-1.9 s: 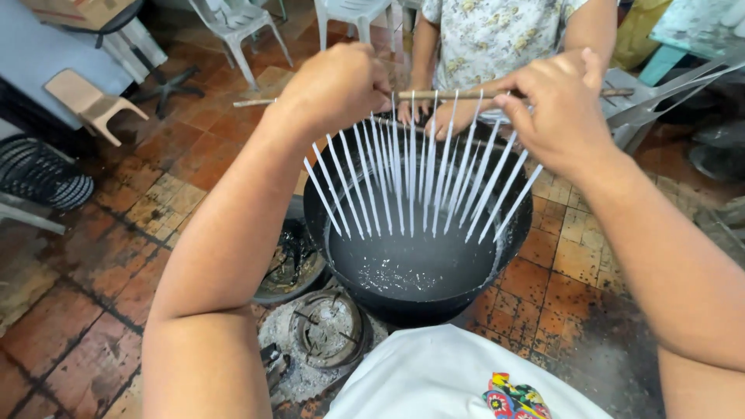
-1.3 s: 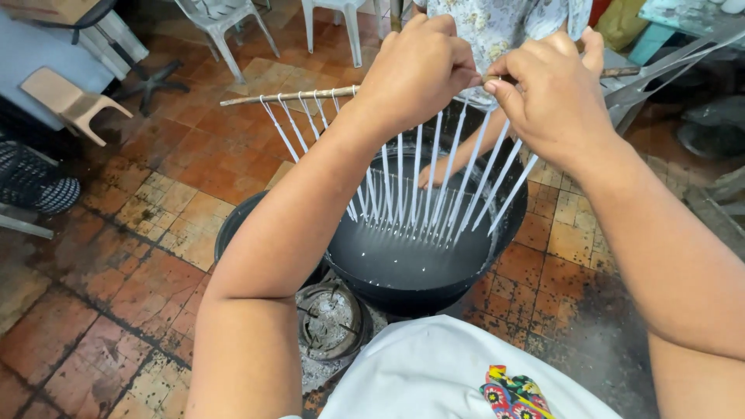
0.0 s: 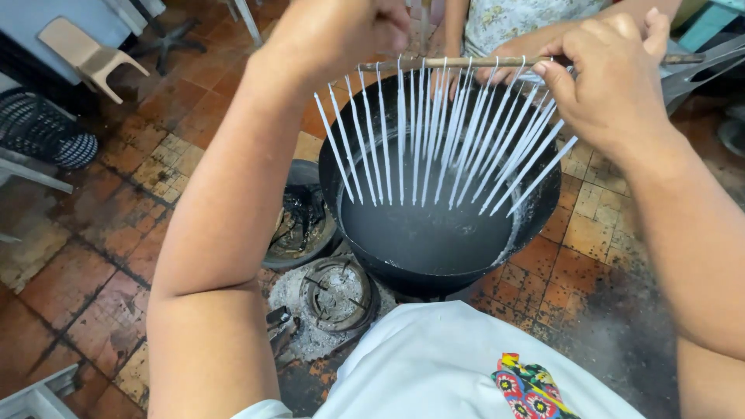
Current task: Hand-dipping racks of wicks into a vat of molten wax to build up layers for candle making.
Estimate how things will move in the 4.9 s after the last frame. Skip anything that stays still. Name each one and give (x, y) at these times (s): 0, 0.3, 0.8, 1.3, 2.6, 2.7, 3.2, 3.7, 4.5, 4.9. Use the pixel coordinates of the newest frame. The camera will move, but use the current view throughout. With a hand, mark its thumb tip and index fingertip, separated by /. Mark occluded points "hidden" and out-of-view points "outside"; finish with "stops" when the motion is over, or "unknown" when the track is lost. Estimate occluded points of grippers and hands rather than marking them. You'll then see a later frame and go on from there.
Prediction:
wooden rod with hanging white candles: (448, 116) (453, 132) (436, 204) (427, 204) (431, 190) (436, 182) (448, 144) (470, 118) (458, 111) (453, 115)
left hand: (405, 56)/(409, 43) (417, 92)/(415, 87) (408, 192)/(403, 186) (414, 184)/(412, 183) (415, 180)/(416, 183) (415, 178)/(416, 178) (423, 120)/(422, 119) (438, 78)/(433, 78) (406, 52)/(404, 56) (384, 52)/(379, 59)
right hand: (540, 64)/(552, 69) (521, 92)/(526, 95) (477, 202)/(478, 194) (483, 228)/(484, 227) (493, 220)/(493, 220) (496, 214)/(495, 215) (520, 122)/(524, 107) (551, 71)/(554, 82) (559, 52)/(562, 57) (563, 53)/(565, 56)

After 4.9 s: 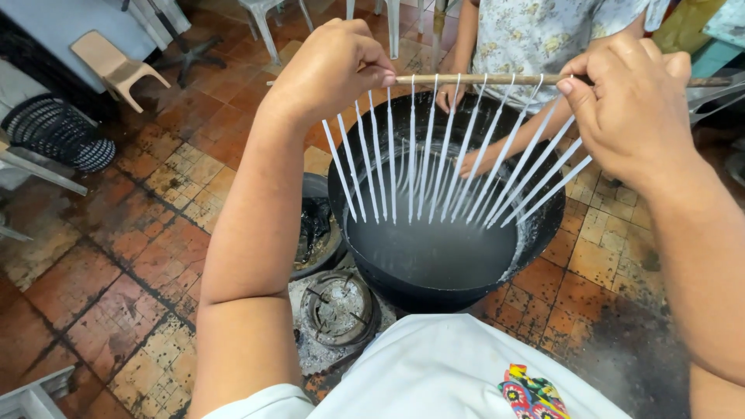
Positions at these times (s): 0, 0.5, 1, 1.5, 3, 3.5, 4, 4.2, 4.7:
wooden rod with hanging white candles: (456, 134) (455, 133) (456, 134) (471, 140) (432, 212) (434, 225) (445, 193) (448, 183) (453, 168)
left hand: (392, 72)/(387, 78) (367, 68)/(367, 61) (352, 71)/(351, 61) (386, 72)/(384, 57) (427, 202)/(424, 205) (427, 216)/(425, 217) (428, 182)/(428, 183) (428, 164)/(430, 163) (431, 123)/(432, 127)
right hand: (564, 79)/(567, 82) (563, 78)/(569, 83) (569, 79)/(573, 80) (562, 90)/(568, 92) (490, 245)/(492, 239) (503, 242)/(502, 236) (538, 208)/(542, 202) (553, 166)/(554, 165) (532, 133)/(528, 129)

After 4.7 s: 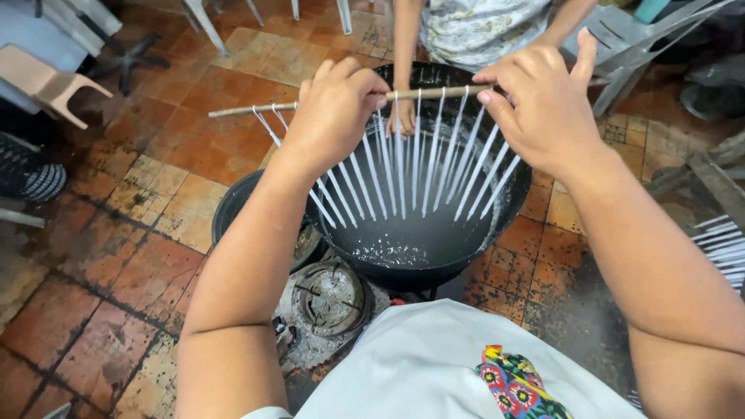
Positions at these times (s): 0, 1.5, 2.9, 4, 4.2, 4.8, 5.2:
wooden rod with hanging white candles: (410, 140) (427, 123) hidden (411, 206) (409, 209) (404, 206) (417, 187)
left hand: (379, 95)/(382, 100) (370, 81)/(366, 81) unknown
right hand: (484, 91)/(481, 87) (502, 67)/(505, 69) (425, 310)/(423, 314) (439, 259)/(431, 253) (415, 247)/(418, 249) (416, 244)/(423, 251) (422, 253)/(426, 256)

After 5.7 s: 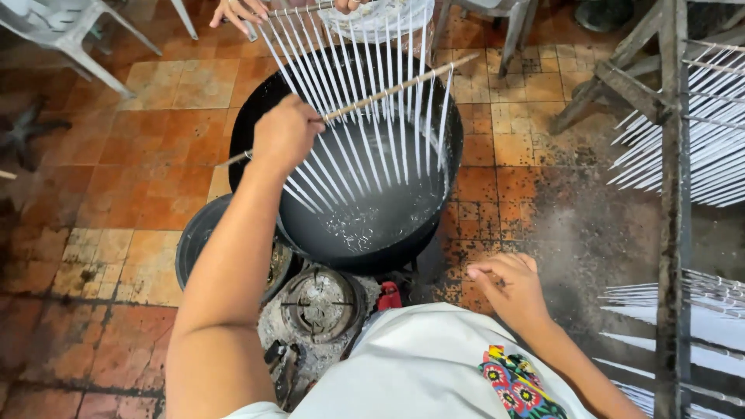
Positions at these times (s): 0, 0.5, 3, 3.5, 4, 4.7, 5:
wooden rod with hanging white candles: (363, 140) (361, 145) hidden outside outside outside outside
right hand: (470, 274)/(470, 274) (465, 339)/(459, 339) unknown

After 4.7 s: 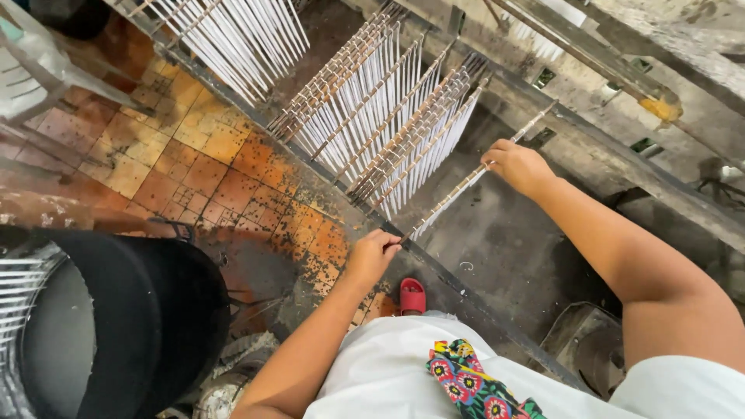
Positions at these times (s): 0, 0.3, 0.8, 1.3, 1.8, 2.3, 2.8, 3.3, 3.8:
wooden rod with hanging white candles: (475, 177) (468, 164) (461, 157) (461, 159) (464, 160) (449, 162) stops
wooden rod with hanging white candles: hidden hidden hidden hidden hidden hidden (354, 92) (355, 89) (357, 78)
left hand: (398, 246)/(398, 241) (400, 245)/(398, 240) (400, 240)/(399, 236) (398, 241)/(397, 237) (387, 240)/(382, 234) (307, 204)/(309, 203) (309, 128)/(309, 126) (322, 130)/(319, 123) (317, 117)/(316, 114)
right hand: (485, 167)/(487, 163) (475, 158)/(475, 154) (470, 153)/(468, 148) (468, 155)/(468, 149) (477, 160)/(470, 146) (457, 279)/(449, 280) (435, 317)/(428, 320) (408, 322)/(407, 320) (426, 320)/(420, 323)

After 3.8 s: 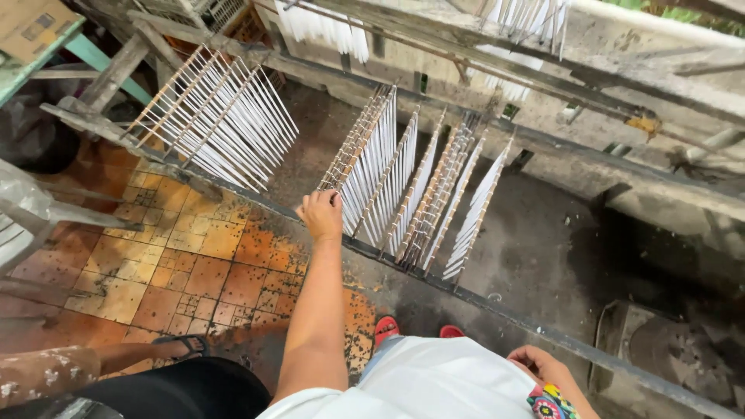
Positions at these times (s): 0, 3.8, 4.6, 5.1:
wooden rod with hanging white candles: (370, 151) outside outside outside
left hand: (339, 193)/(336, 191) outside outside outside
right hand: (512, 361)/(506, 366) outside outside outside

